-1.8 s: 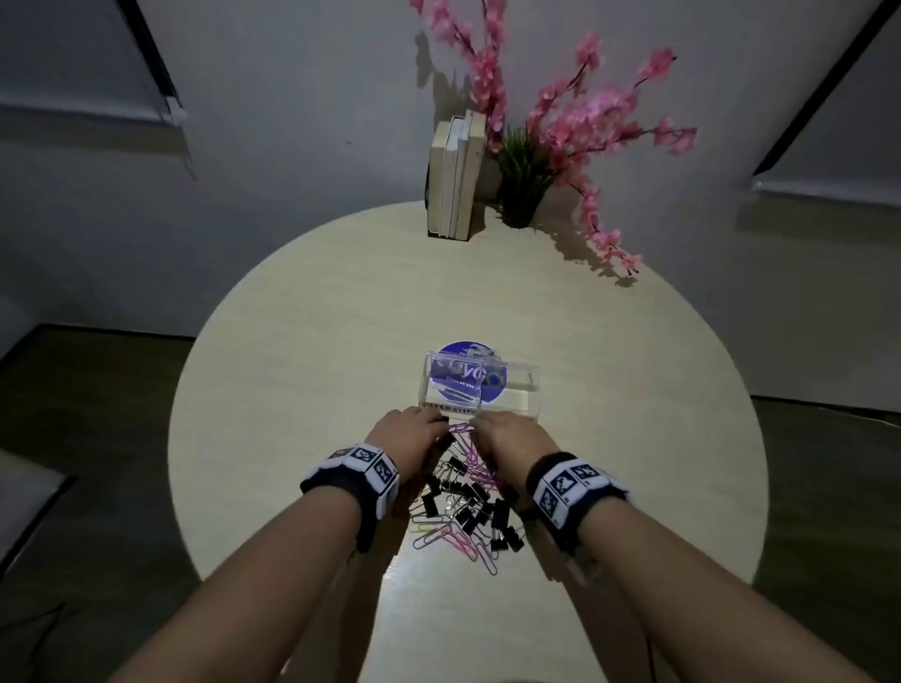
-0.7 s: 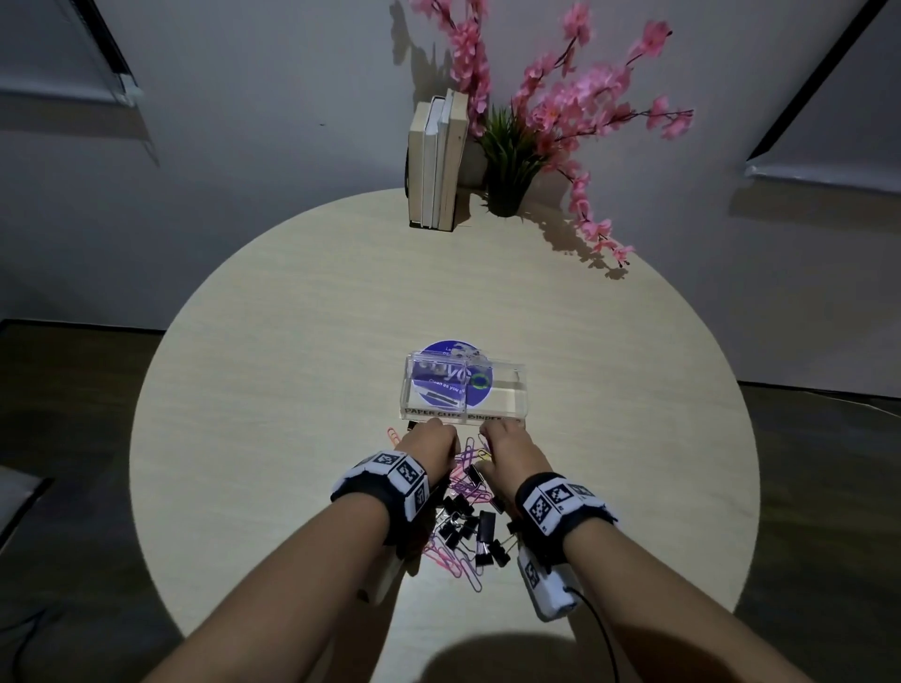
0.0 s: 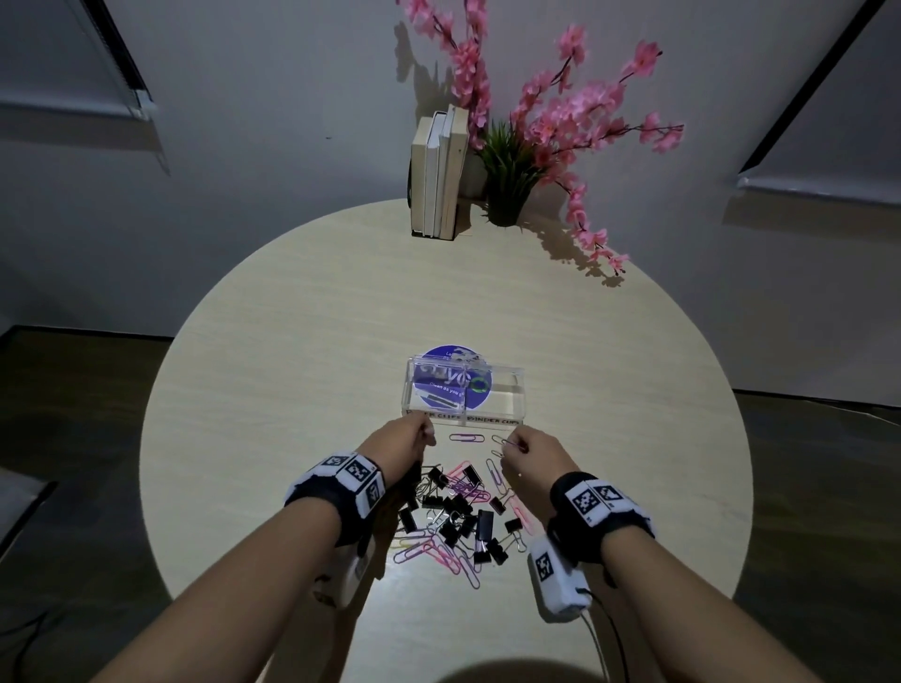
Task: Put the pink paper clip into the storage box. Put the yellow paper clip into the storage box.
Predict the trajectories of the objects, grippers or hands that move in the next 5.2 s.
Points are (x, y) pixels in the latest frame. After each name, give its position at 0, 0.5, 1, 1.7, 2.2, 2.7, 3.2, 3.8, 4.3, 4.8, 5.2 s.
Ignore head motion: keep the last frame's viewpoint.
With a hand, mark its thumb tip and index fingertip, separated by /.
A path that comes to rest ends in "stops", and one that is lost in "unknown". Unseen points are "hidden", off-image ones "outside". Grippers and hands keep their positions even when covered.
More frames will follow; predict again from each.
pink paper clip: (522, 513) (522, 513) (522, 513) (522, 513) (522, 513) (517, 503) (484, 429) hidden hidden hidden hidden
yellow paper clip: (500, 442) (509, 461) (494, 463) (506, 444) hidden hidden hidden hidden hidden hidden hidden
left hand: (421, 431)/(429, 437) (387, 429)/(390, 430) (399, 447)/(399, 437) (380, 444)/(378, 441) (368, 469)/(361, 475) (371, 493)/(375, 482) (349, 480)/(351, 480) (385, 369)/(387, 376) (445, 390)/(443, 391) (395, 495)/(377, 483) (381, 503)/(376, 493)
right hand: (508, 446)/(514, 457) (546, 448)/(530, 443) (487, 470)/(503, 477) (509, 454)/(509, 448) (527, 483)/(536, 514) (520, 510)/(528, 515) (480, 426)/(487, 433) (449, 372)/(444, 377) (489, 449)/(475, 457) (491, 452)/(473, 442) (496, 456)/(496, 460)

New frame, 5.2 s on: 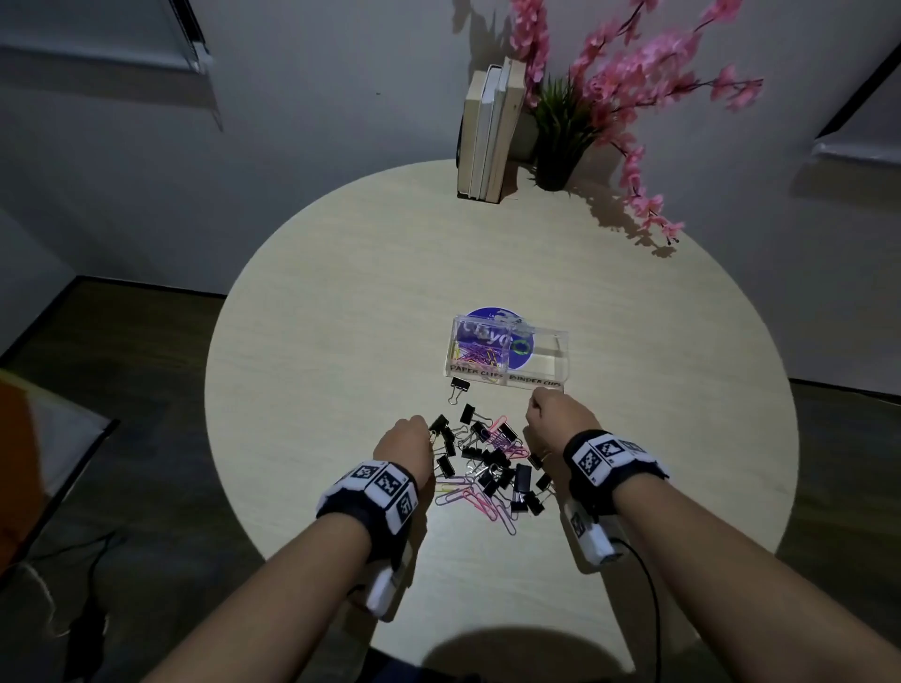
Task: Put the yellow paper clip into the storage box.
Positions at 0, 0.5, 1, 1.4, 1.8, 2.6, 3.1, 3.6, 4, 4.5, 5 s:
left hand: (423, 446)/(417, 437) (408, 426)/(422, 417) (438, 458)/(431, 444) (448, 450)/(443, 433) (456, 469)/(449, 460) (442, 422)/(447, 436) (457, 463)/(448, 459) (453, 443)/(451, 450) (480, 473)/(492, 464) (478, 515)/(484, 483) (478, 477)/(466, 465)
right hand: (535, 411)/(535, 415) (519, 435)/(516, 431) (520, 436)/(524, 437) (550, 419)/(552, 414) (514, 427)/(522, 413) (516, 394)/(512, 404) (491, 424)/(496, 417) (504, 410)/(511, 410) (530, 471)/(524, 481) (512, 511)/(523, 499) (504, 486)/(527, 496)

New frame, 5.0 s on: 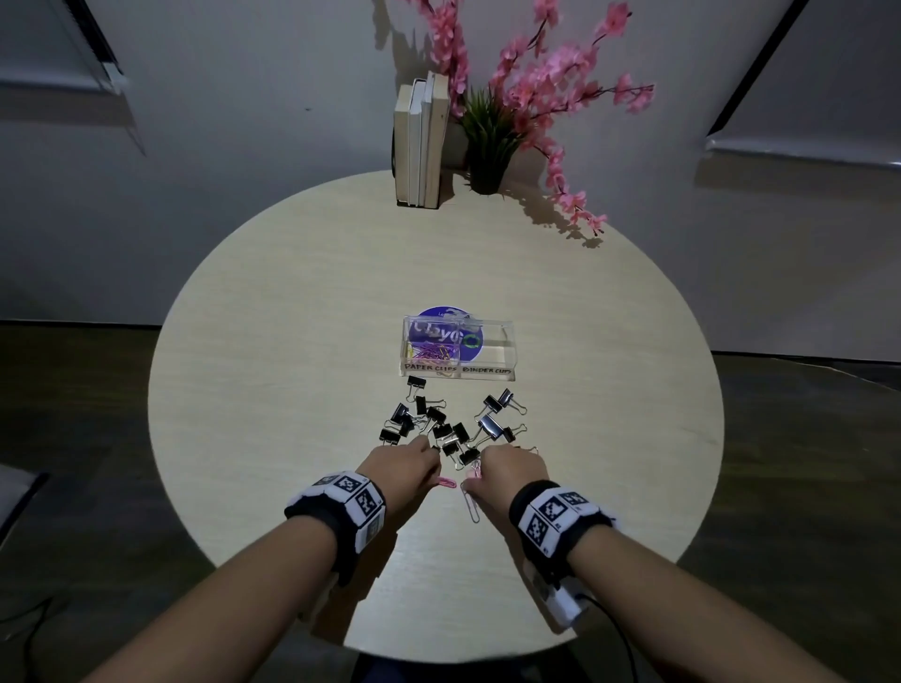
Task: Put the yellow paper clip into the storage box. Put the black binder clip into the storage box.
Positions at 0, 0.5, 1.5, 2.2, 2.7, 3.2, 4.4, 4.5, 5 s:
left hand: (443, 471)/(430, 463) (427, 446)/(419, 455) (464, 478)/(452, 472) (401, 332)/(383, 337) (451, 345)/(444, 345) (414, 380)/(408, 377) (445, 398)/(421, 378) (445, 396)/(422, 380) (444, 406)/(435, 384)
right hand: (468, 477)/(491, 482) (478, 451)/(496, 455) (490, 414)/(500, 414) (424, 326)/(426, 329) (521, 354)/(526, 364) (469, 428)/(486, 389) (467, 415)/(476, 398) (468, 417)/(476, 399) (468, 412)/(465, 396)

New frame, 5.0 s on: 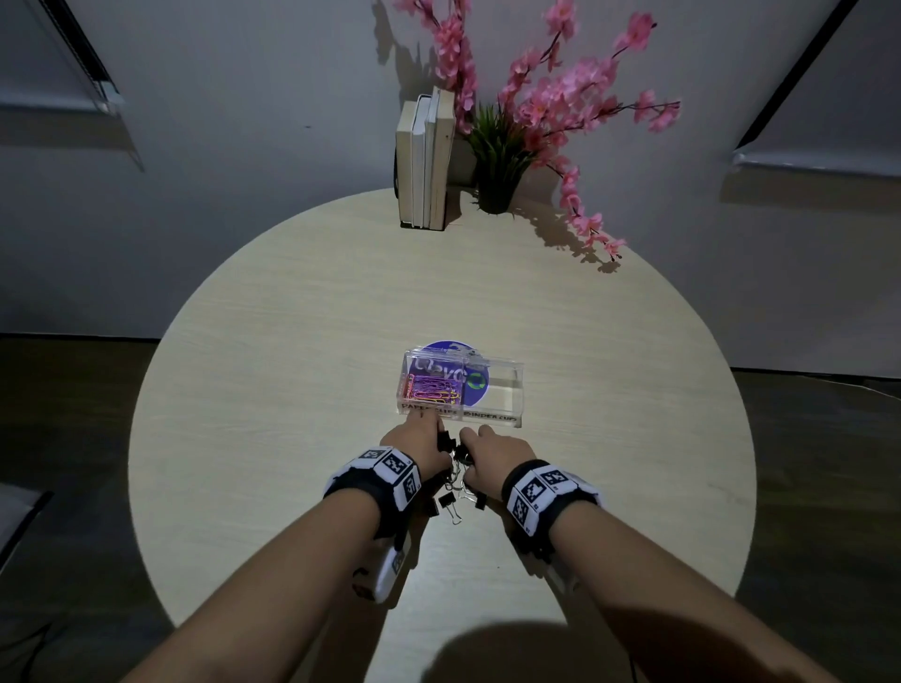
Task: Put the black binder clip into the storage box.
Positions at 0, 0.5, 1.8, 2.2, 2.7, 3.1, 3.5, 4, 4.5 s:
left hand: (445, 457)/(436, 430) (432, 442)/(433, 426) (413, 483)/(406, 461) (388, 462)/(403, 461) (382, 468)/(382, 461) (392, 499)/(383, 476) (384, 455)/(391, 458) (410, 495)/(398, 475) (411, 463)/(394, 459)
right hand: (472, 464)/(469, 444) (488, 445)/(484, 427) (475, 477)/(474, 465) (478, 467)/(477, 469) (469, 461)/(461, 468) (448, 499)/(464, 475) (475, 466)/(482, 463) (421, 501)/(441, 479) (460, 459)/(469, 459)

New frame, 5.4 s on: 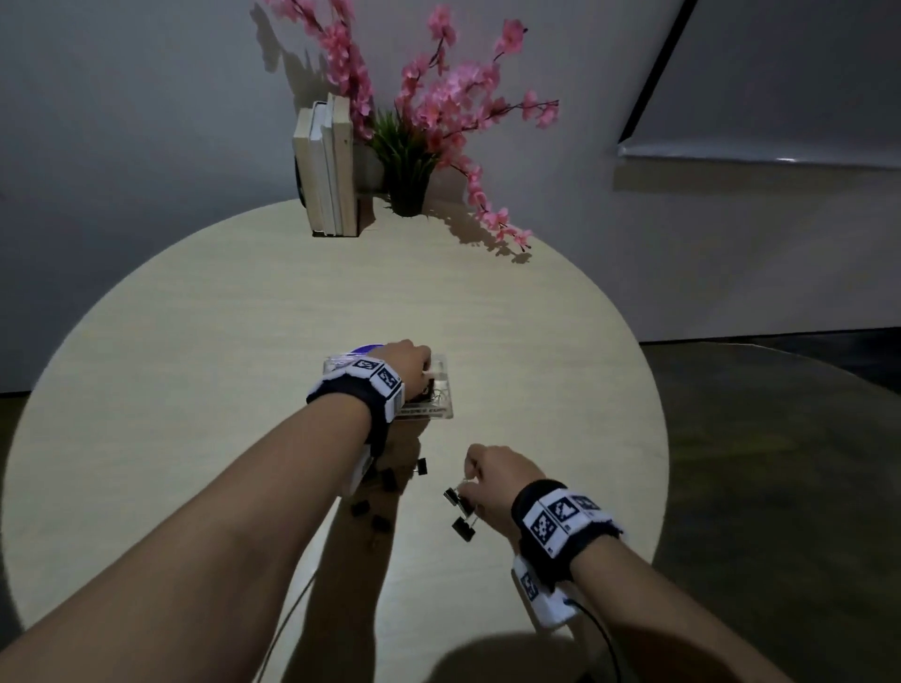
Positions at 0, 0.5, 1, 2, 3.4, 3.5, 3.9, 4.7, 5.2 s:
black binder clip: (421, 466) (421, 466) (421, 466) (421, 466) (424, 463) (421, 464) (407, 455) (406, 482) (434, 352)
black binder clip: (371, 492) (371, 492) (371, 492) (371, 492) (371, 492) (371, 492) (371, 492) (406, 483) (437, 352)
black binder clip: (369, 454) (369, 454) (369, 454) (369, 454) (364, 463) (364, 460) (372, 453) (371, 454) (361, 478)
left hand: (422, 371)/(417, 366) (417, 451)/(411, 436) (355, 481)/(360, 457) (388, 526)/(375, 507) (370, 483)/(354, 457) (370, 477)/(356, 452) (365, 448)/(364, 436) (364, 456)/(367, 431) (359, 489)/(342, 494)
right hand: (463, 483)/(474, 478) (473, 510)/(462, 491) (462, 480)/(452, 470) (437, 505)/(451, 488) (436, 468)/(440, 462) (434, 464)/(430, 462) (405, 461)/(415, 463) (413, 490)/(424, 477) (437, 362)/(437, 369)

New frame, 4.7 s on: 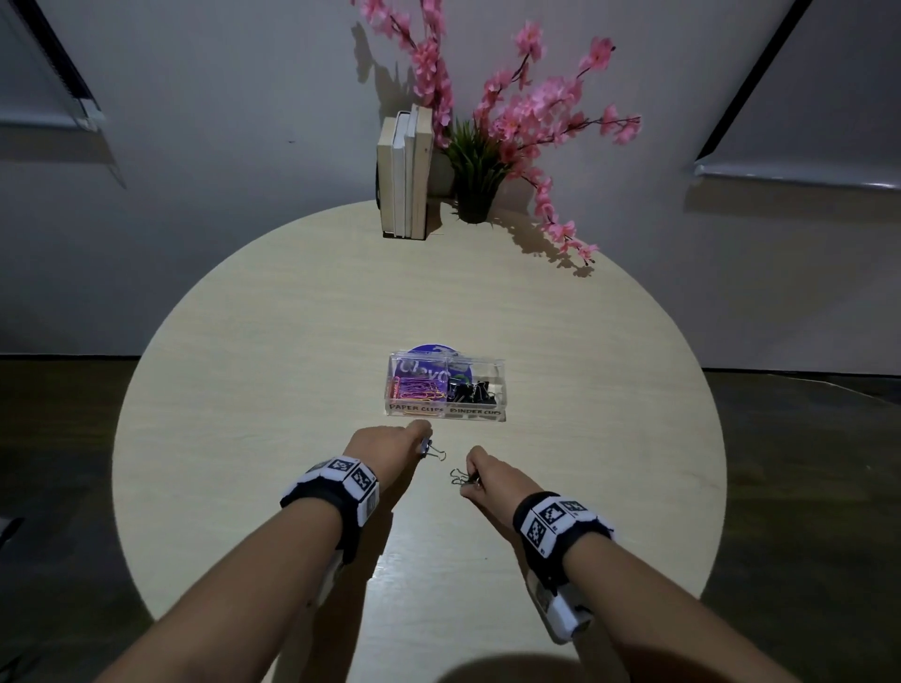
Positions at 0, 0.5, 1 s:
black binder clip: (469, 477) (505, 358) hidden
black binder clip: (465, 479) (505, 358) hidden
black binder clip: (427, 448) (416, 469) (379, 433)
left hand: (419, 449)/(423, 425) (413, 479)/(396, 482) (386, 438)/(381, 450)
right hand: (462, 487)/(474, 476) (496, 367)/(496, 374) (507, 375)/(499, 361)

